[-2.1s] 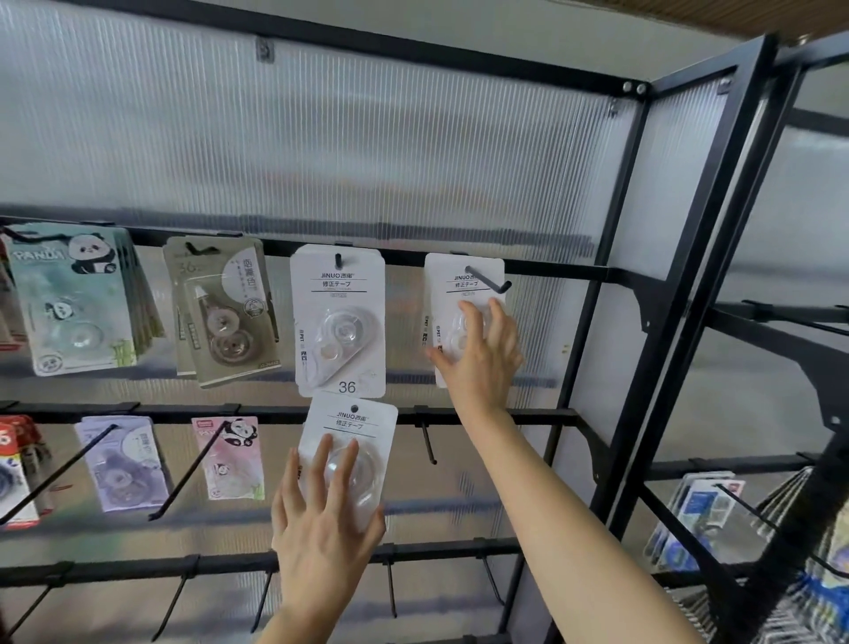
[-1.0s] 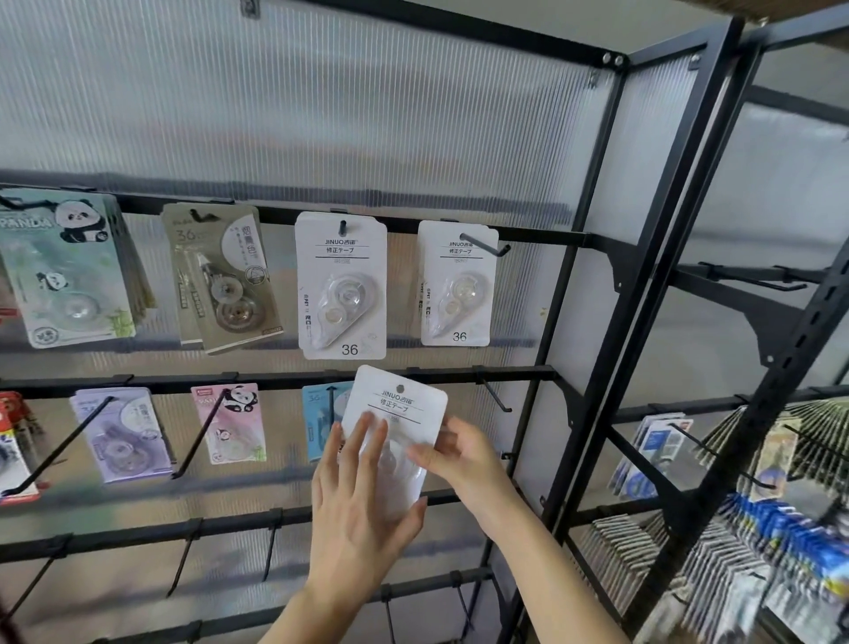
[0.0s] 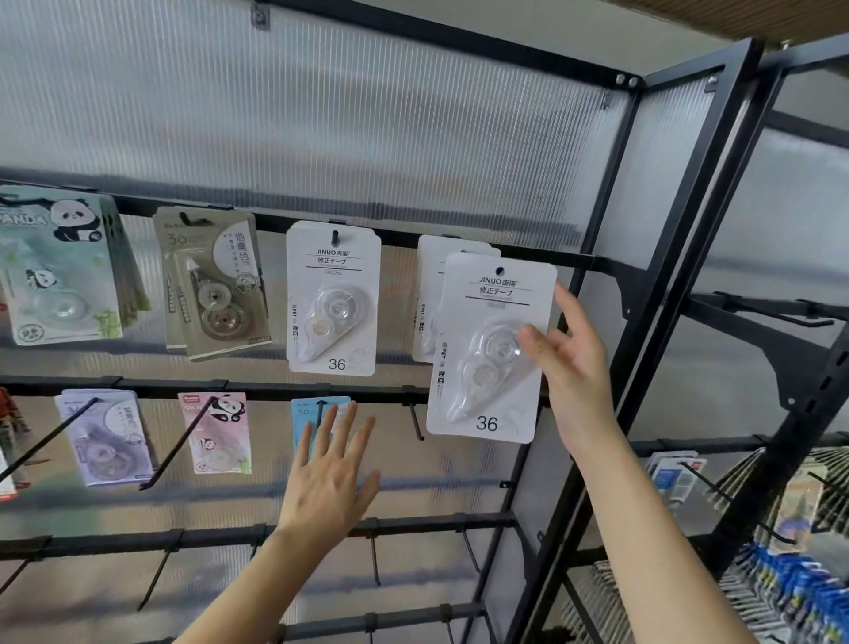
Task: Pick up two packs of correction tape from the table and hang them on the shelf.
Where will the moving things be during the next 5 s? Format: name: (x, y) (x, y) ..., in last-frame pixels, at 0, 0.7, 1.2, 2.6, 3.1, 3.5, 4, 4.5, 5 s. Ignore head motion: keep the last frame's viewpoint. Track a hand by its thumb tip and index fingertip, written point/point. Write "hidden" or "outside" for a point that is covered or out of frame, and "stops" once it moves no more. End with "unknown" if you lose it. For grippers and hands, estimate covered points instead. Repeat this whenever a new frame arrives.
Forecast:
white correction tape pack: (491, 348) (456, 309) (462, 306) hidden hidden hidden hidden hidden hidden
left hand: (375, 459)/(357, 419) (369, 446)/(349, 419) (373, 483)/(365, 414) unknown
right hand: (519, 326)/(539, 277) (469, 301)/(485, 283) (455, 335)/(502, 302) unknown

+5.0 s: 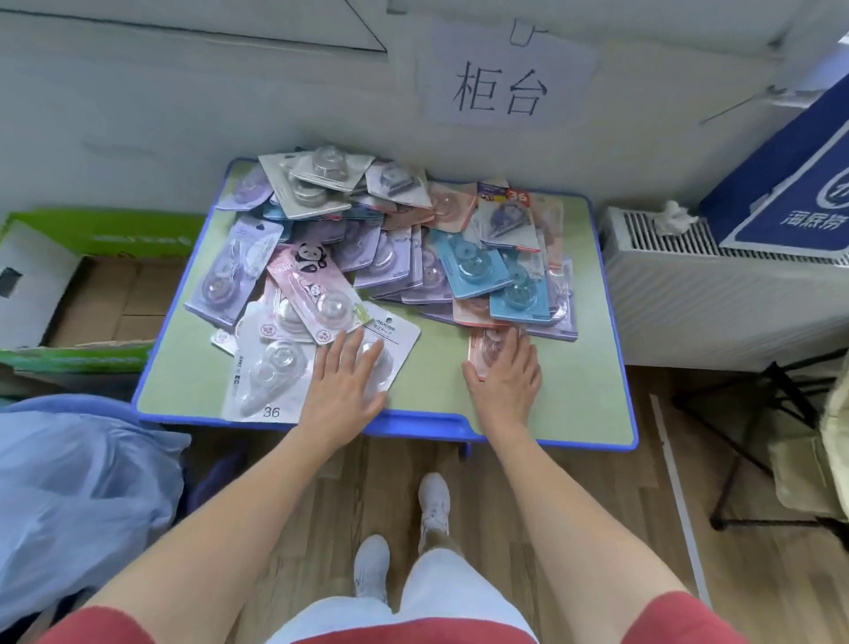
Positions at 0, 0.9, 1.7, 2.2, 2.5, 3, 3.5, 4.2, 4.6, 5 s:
white correction tape pack: (373, 352) (380, 380) (388, 412) (539, 584) outside outside hidden hidden hidden hidden
peach correction tape pack: (492, 353) (503, 379) (524, 464) outside outside outside hidden hidden hidden hidden
left hand: (380, 395)/(372, 355) (401, 417)/(391, 368) (402, 467)/(400, 407) outside/(563, 589) outside outside unknown
right hand: (469, 359)/(518, 329) (466, 401)/(518, 375) (492, 480)/(531, 452) outside outside outside unknown

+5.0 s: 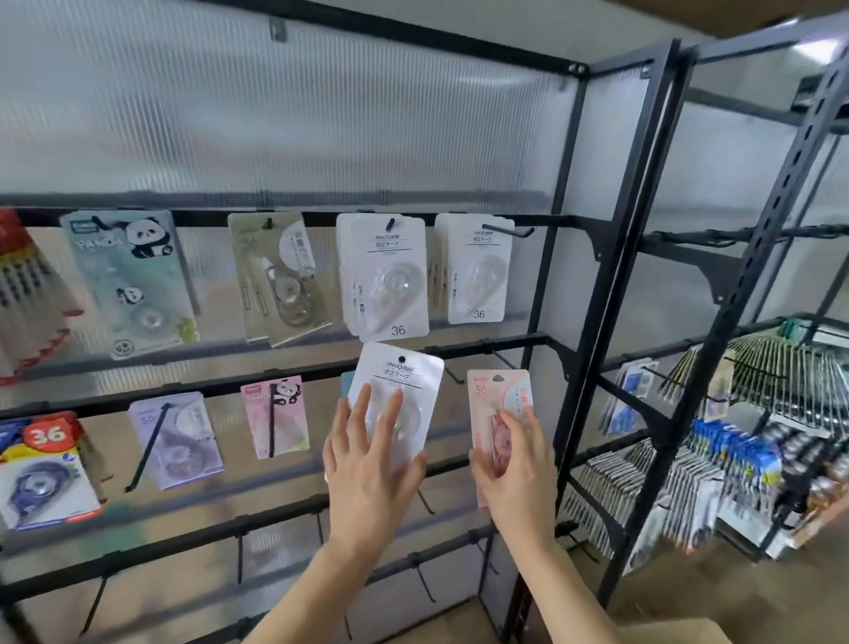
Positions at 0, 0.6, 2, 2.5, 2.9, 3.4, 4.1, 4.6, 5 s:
white correction tape pack: (390, 413) (528, 297) (487, 266) stops
peach correction tape pack: (501, 433) (555, 365) (537, 353) (517, 391) (500, 441) (473, 439) (457, 417) (456, 418) (434, 398)
left hand: (421, 448)/(395, 389) (572, 317)/(544, 273) (517, 301)/(501, 243) (459, 377)/(436, 327) (424, 449)/(392, 388) (416, 451)/(388, 394) (426, 384)/(405, 345) stops
right hand: (470, 457)/(497, 418) (555, 375)/(574, 341) (543, 375)/(561, 337) (526, 421)/(540, 381) (500, 481)/(517, 432) (470, 472)/(485, 428) (453, 440)/(465, 403) (450, 435)/(461, 398) (432, 409)/(438, 367)

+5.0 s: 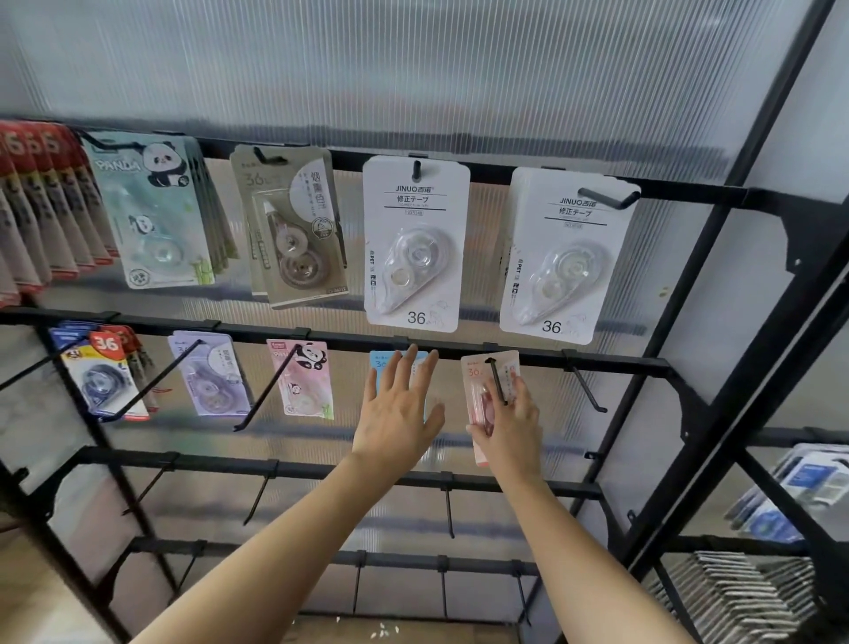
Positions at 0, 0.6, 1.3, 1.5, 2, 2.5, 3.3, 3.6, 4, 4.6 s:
left hand: (442, 392)/(430, 340) (438, 418)/(436, 358) outside outside unknown
right hand: (470, 420)/(492, 372) (485, 473)/(505, 422) outside outside outside unknown

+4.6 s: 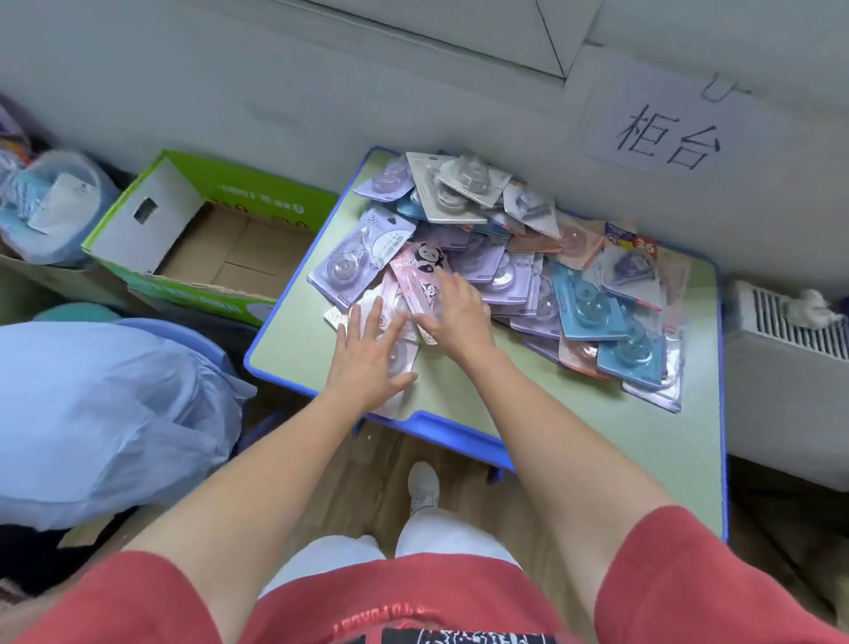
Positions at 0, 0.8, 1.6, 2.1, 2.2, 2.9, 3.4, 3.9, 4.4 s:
white correction tape pack: (381, 365) (352, 390) (388, 478) outside outside outside hidden hidden hidden
pink panda correction tape pack: (424, 283) (434, 316) (514, 486) outside outside outside hidden hidden hidden
left hand: (415, 368)/(402, 304) (392, 391)/(379, 320) (417, 506)/(420, 434) outside outside outside unknown
right hand: (416, 312)/(440, 268) (428, 358)/(433, 310) (480, 505)/(517, 458) outside outside outside unknown

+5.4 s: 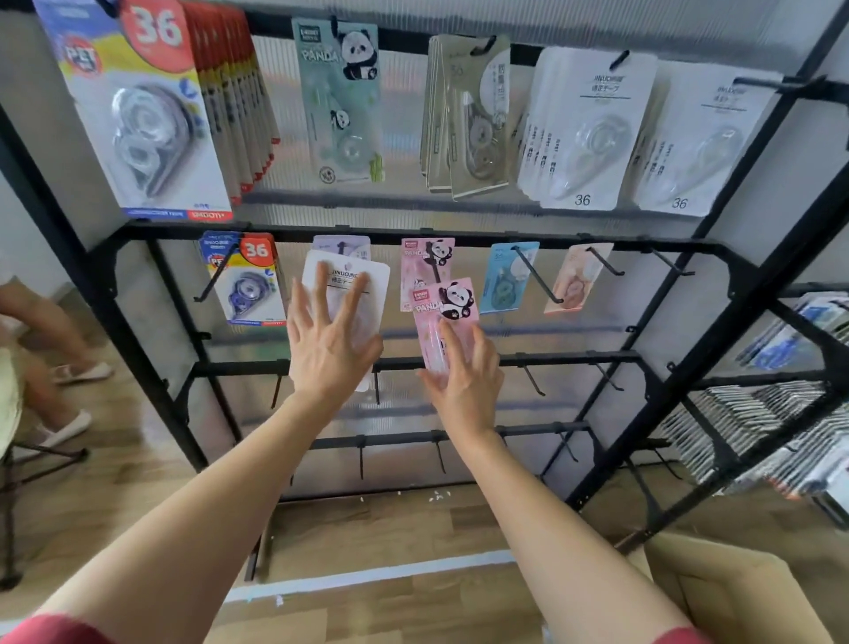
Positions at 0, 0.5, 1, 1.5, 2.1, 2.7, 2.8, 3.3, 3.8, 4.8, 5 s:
white correction tape pack: (340, 320) (337, 299) (331, 297) (383, 349) (628, 332) outside outside outside (832, 127) outside outside
pink panda correction tape pack: (448, 331) (437, 293) (430, 274) stops
left hand: (377, 332)/(360, 270) (379, 334)/(360, 275) (376, 336)/(358, 276) (427, 365)/(413, 293) (559, 360)/(544, 294) (594, 287)/(584, 241) (595, 279)/(583, 235) (582, 276)/(563, 238) (578, 273)/(562, 235) (552, 469)/(542, 403) (515, 585)/(497, 506)
right hand: (415, 377)/(441, 322) (411, 326)/(431, 277) (425, 315)/(425, 262) (456, 338)/(447, 328) (561, 347)/(583, 305) (829, 164)/outside (826, 149)/(848, 102) (790, 142)/(819, 104) (737, 142)/(769, 117) (648, 472)/(661, 403) (625, 583)/(626, 497)

